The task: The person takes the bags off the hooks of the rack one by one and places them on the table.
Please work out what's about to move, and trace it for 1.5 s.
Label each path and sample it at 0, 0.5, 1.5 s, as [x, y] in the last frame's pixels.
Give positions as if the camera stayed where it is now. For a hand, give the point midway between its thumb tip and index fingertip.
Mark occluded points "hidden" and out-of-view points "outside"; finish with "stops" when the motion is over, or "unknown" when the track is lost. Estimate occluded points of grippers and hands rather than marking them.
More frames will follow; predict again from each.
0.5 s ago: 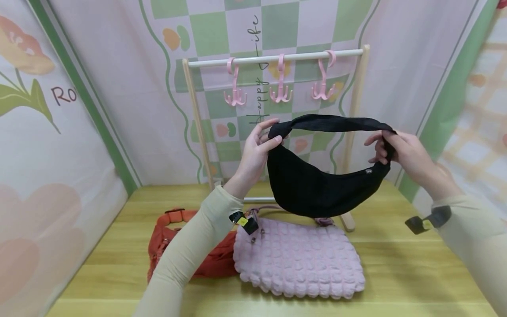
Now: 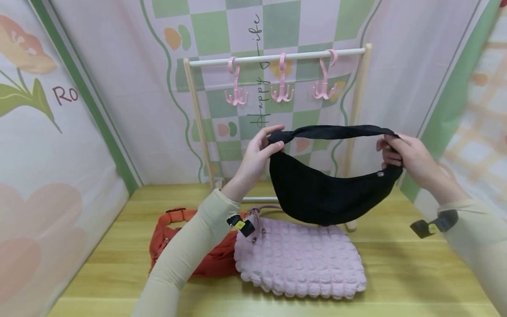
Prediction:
left hand: [293, 134] [295, 146] [288, 149]
right hand: [392, 144] [394, 151] [396, 162]

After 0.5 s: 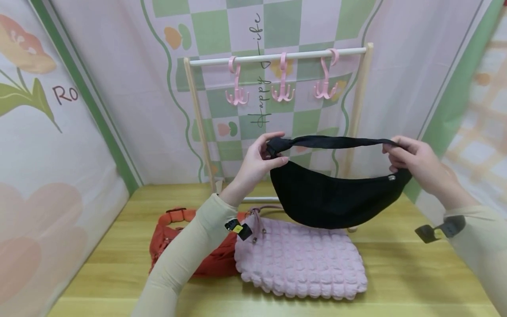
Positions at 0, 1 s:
right hand: [396, 151] [397, 162]

